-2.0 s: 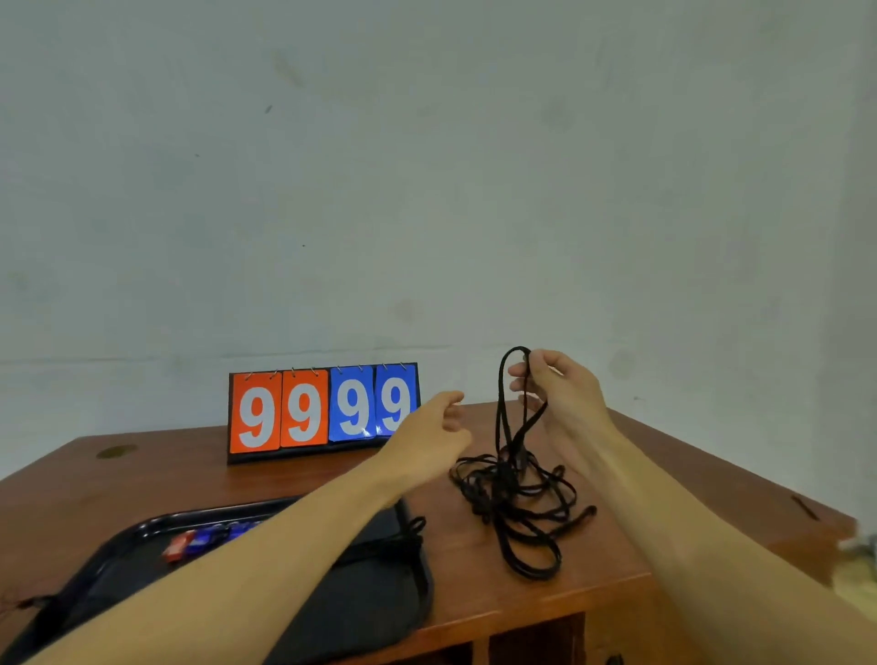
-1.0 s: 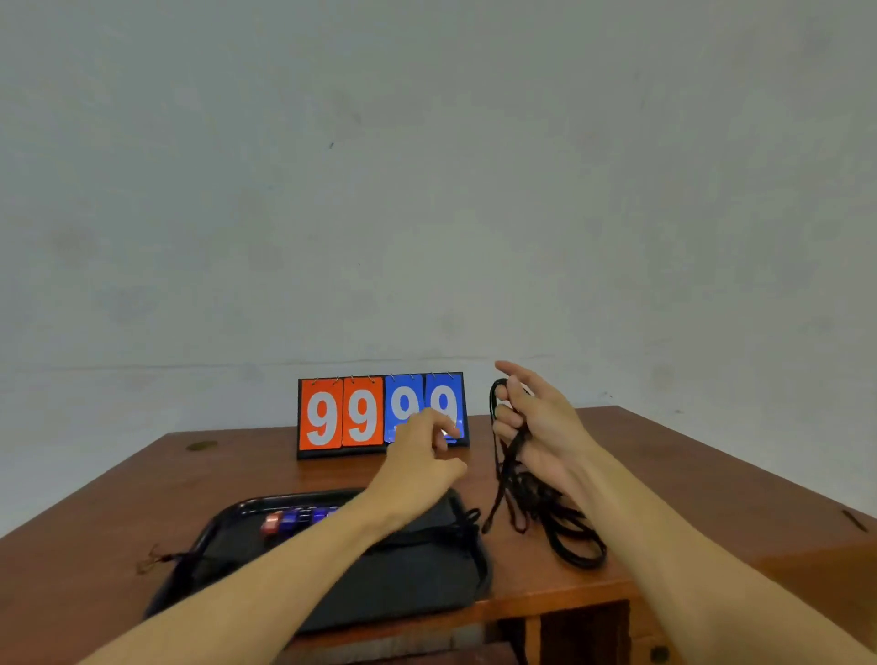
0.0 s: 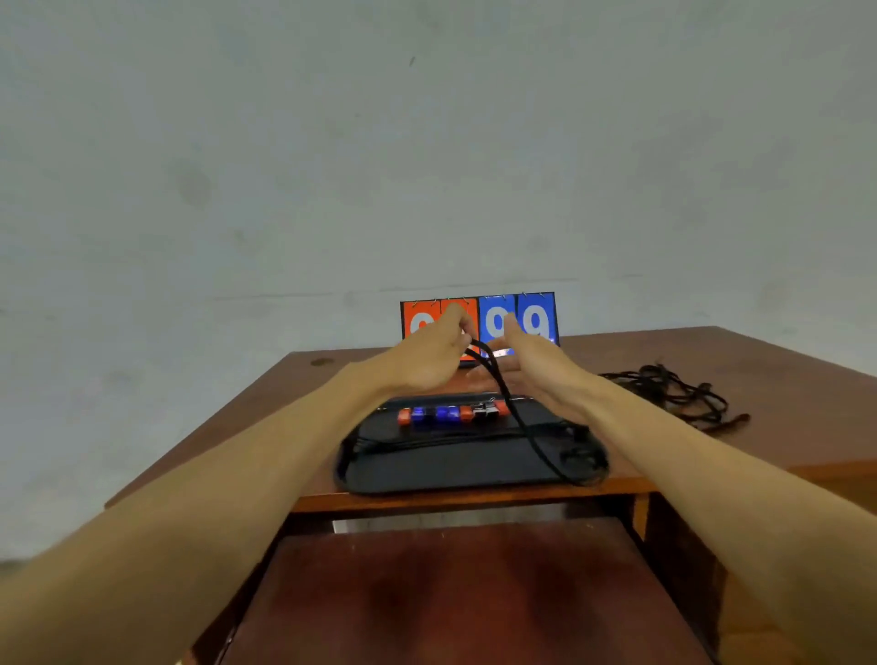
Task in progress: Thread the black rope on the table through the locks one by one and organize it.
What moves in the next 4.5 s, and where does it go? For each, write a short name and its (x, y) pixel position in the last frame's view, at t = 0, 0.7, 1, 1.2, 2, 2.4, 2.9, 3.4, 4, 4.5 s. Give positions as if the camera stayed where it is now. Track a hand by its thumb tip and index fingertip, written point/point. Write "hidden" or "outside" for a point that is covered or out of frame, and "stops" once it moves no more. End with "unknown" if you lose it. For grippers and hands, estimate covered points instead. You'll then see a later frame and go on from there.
black lanyard rope: (514, 411) (450, 431) (447, 438) (459, 440) (484, 434) (499, 435) hidden hidden hidden hidden
black lanyard rope: hidden hidden hidden hidden hidden hidden (657, 413) (681, 360) (739, 357) (694, 380)
left hand: (465, 329)/(472, 336) (360, 426)/(366, 434) (368, 427)/(376, 423) (409, 437)/(420, 429) (424, 449)/(416, 446) (486, 423)/(472, 427) (582, 403)/(594, 401) (604, 356)/(615, 342) (683, 328)/(672, 328) (657, 307)/(654, 309)
right hand: (502, 315)/(474, 352) (444, 423)/(456, 430) (442, 435)/(450, 435) (442, 436)/(450, 436) (548, 406)/(550, 409) (639, 397)/(634, 399) (656, 437)/(661, 432) (694, 300)/(679, 305) (729, 275)/(714, 279) (645, 349)/(660, 330)

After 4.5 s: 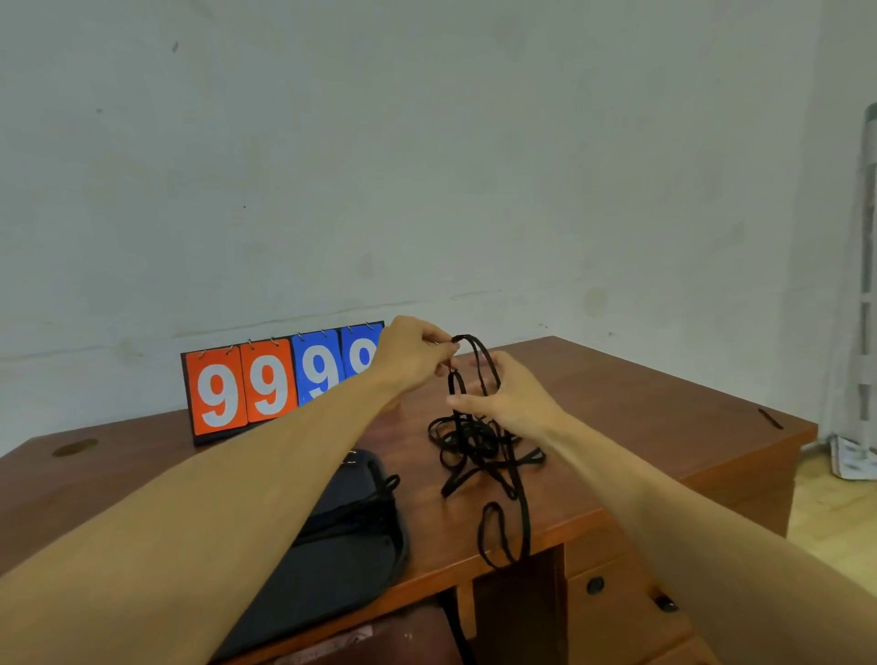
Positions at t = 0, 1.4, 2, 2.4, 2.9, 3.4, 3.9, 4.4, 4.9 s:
black lanyard rope: (502, 425) (326, 467) (188, 567) (185, 567) (200, 568) (218, 556) (228, 558) hidden hidden
black lanyard rope: hidden hidden hidden hidden hidden hidden hidden (464, 459) (495, 411)
left hand: (455, 341)/(455, 343) (232, 419)/(239, 421) outside (101, 584)/(125, 545) (112, 583)/(160, 561) (110, 585)/(154, 562) (159, 569)/(181, 539) (356, 494)/(371, 474) (396, 452)/(410, 440)
right hand: (443, 397)/(466, 366) (268, 400)/(289, 439) (181, 556)/(214, 551) (200, 548)/(215, 555) (215, 540)/(221, 548) (292, 513)/(314, 509) (415, 452)/(425, 462) (453, 452)/(467, 462) (512, 360)/(507, 362)

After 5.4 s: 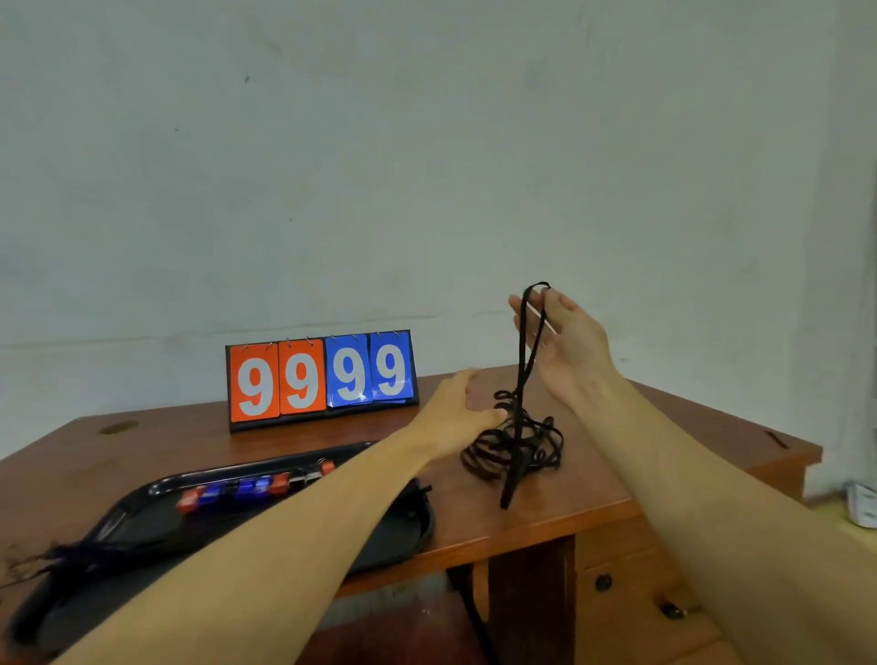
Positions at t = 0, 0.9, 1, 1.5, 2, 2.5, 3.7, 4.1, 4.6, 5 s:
black lanyard rope: (522, 384) (497, 385) (496, 383) (493, 392) (497, 372) (493, 354) (476, 361) (453, 343) (449, 369) (476, 356)
left hand: (510, 411)/(481, 365) (491, 335)/(492, 340) (487, 335)/(489, 341) (481, 340)/(481, 346) (454, 348)/(459, 352) (447, 362)/(455, 369) (462, 304)/(462, 318) (411, 305)/(405, 331) (433, 280)/(438, 307) (428, 283)/(433, 309)
right hand: (543, 294)/(533, 290) (494, 363)/(499, 358) (481, 375)/(484, 384) (488, 390)/(489, 385) (486, 376)/(479, 385) (508, 351)/(498, 361) (475, 309)/(455, 331) (443, 329)/(444, 352) (400, 383)/(397, 391) (467, 384)/(473, 387)

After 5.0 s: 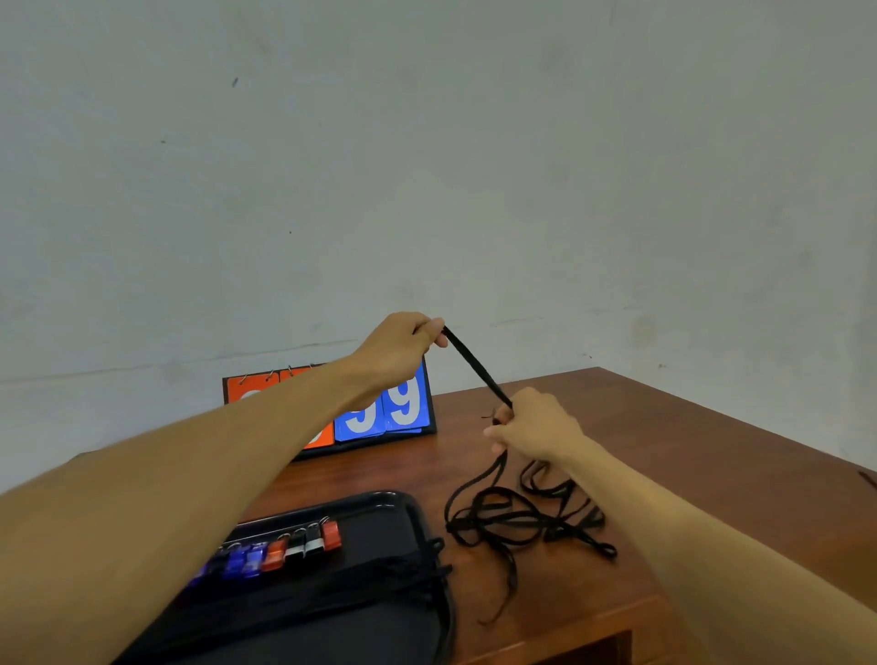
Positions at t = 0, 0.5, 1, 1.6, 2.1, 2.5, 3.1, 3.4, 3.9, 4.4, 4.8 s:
black lanyard rope: (499, 394) (470, 418) (298, 536) (229, 609) (244, 604) (266, 599) (287, 586) (287, 586) hidden hidden hidden
black lanyard rope: hidden (485, 521) (485, 521) (485, 521) (485, 521) (485, 521) (485, 521) (485, 521) (478, 517) (489, 520) (523, 509)
left hand: (438, 316)/(444, 347) (376, 376)/(401, 389) (160, 546)/(176, 579) outside/(27, 659) (163, 631)/(201, 599) (161, 622)/(207, 593) (158, 641)/(174, 641) (223, 626)/(231, 595) (388, 558)/(411, 544) (451, 576)/(475, 566) (473, 499)/(481, 496)
right hand: (489, 429)/(497, 430) (442, 443)/(458, 395) (264, 533)/(294, 587) (215, 619)/(229, 624) (222, 603)/(237, 607) (261, 593)/(278, 592) (444, 525)/(429, 519) (478, 494)/(474, 495) (487, 544)/(494, 525) (507, 553)/(492, 530) (542, 460)/(531, 438)

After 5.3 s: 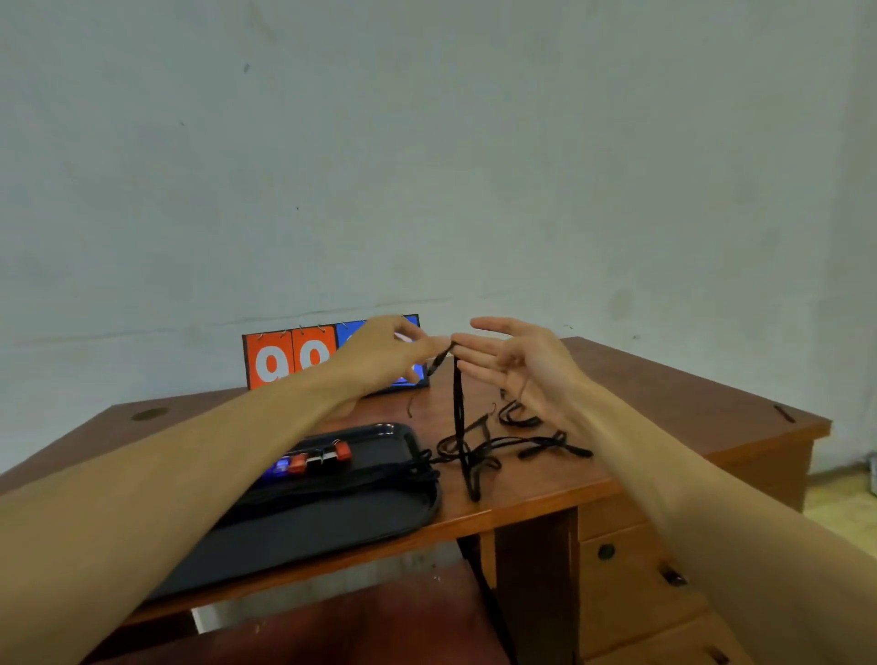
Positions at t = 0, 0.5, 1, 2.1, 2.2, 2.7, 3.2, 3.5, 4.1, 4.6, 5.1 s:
black lanyard rope: (460, 425) (462, 414) (444, 361) (301, 397) (281, 417) (251, 499) (259, 505) (260, 505) (295, 494) (298, 493) hidden
left hand: (450, 335)/(439, 342) (461, 340)/(454, 360) (423, 250)/(437, 274) (188, 361)/(191, 358) (166, 410)/(164, 412) (123, 508)/(117, 510) (216, 500)/(231, 490) (214, 504)/(232, 494) (215, 507)/(230, 499) (222, 505)/(230, 485) (373, 442)/(378, 432)
right hand: (496, 362)/(470, 326) (500, 350)/(476, 317) (446, 350)/(436, 334) (275, 340)/(267, 382) (249, 378)/(254, 413) (258, 489)/(274, 490) (264, 489)/(273, 491) (263, 490)/(274, 494) (350, 464)/(362, 457) (435, 423)/(440, 419) (448, 440)/(451, 437)

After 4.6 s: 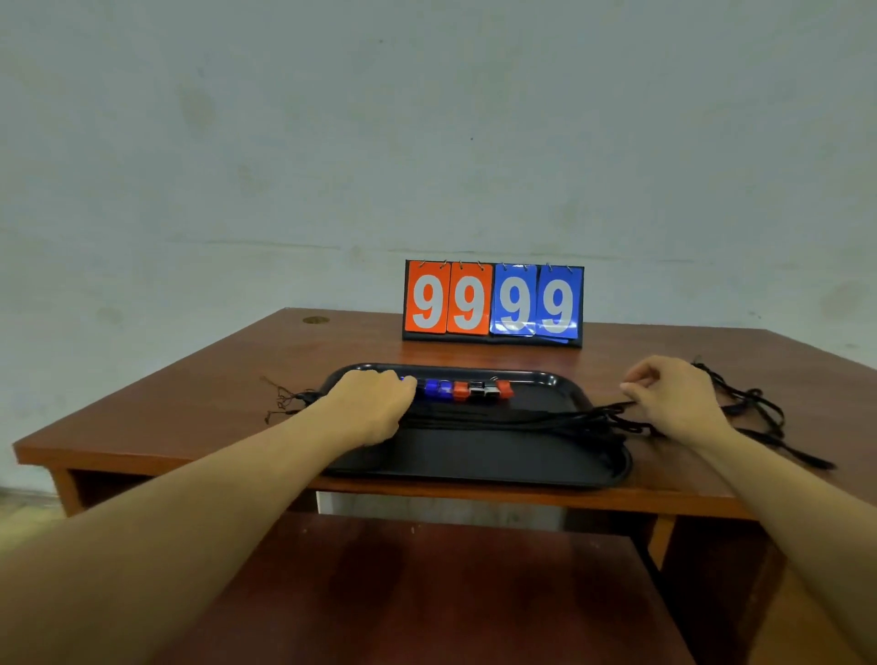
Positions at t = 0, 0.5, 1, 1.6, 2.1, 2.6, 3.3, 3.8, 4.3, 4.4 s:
black lanyard rope: (659, 418) (663, 419) (670, 386) (755, 325) (812, 334) (735, 306) (540, 418) (434, 398) (443, 415) (442, 415)
left hand: (398, 410)/(404, 393) (553, 386)/(557, 377) (621, 366)/(630, 361) (656, 333)/(650, 299) (723, 360)/(705, 374) (666, 310)/(656, 300) (425, 341)/(425, 341) (326, 387)/(328, 387) (407, 405)/(419, 395) (422, 415)/(435, 401)
right hand: (620, 383)/(624, 381) (630, 406)/(630, 404) (661, 369)/(653, 377) (771, 224)/(744, 223) (807, 255)/(783, 253) (730, 293)/(692, 281) (483, 345)/(491, 389) (455, 386)/(474, 389) (455, 405)/(466, 410) (454, 405)/(466, 410)

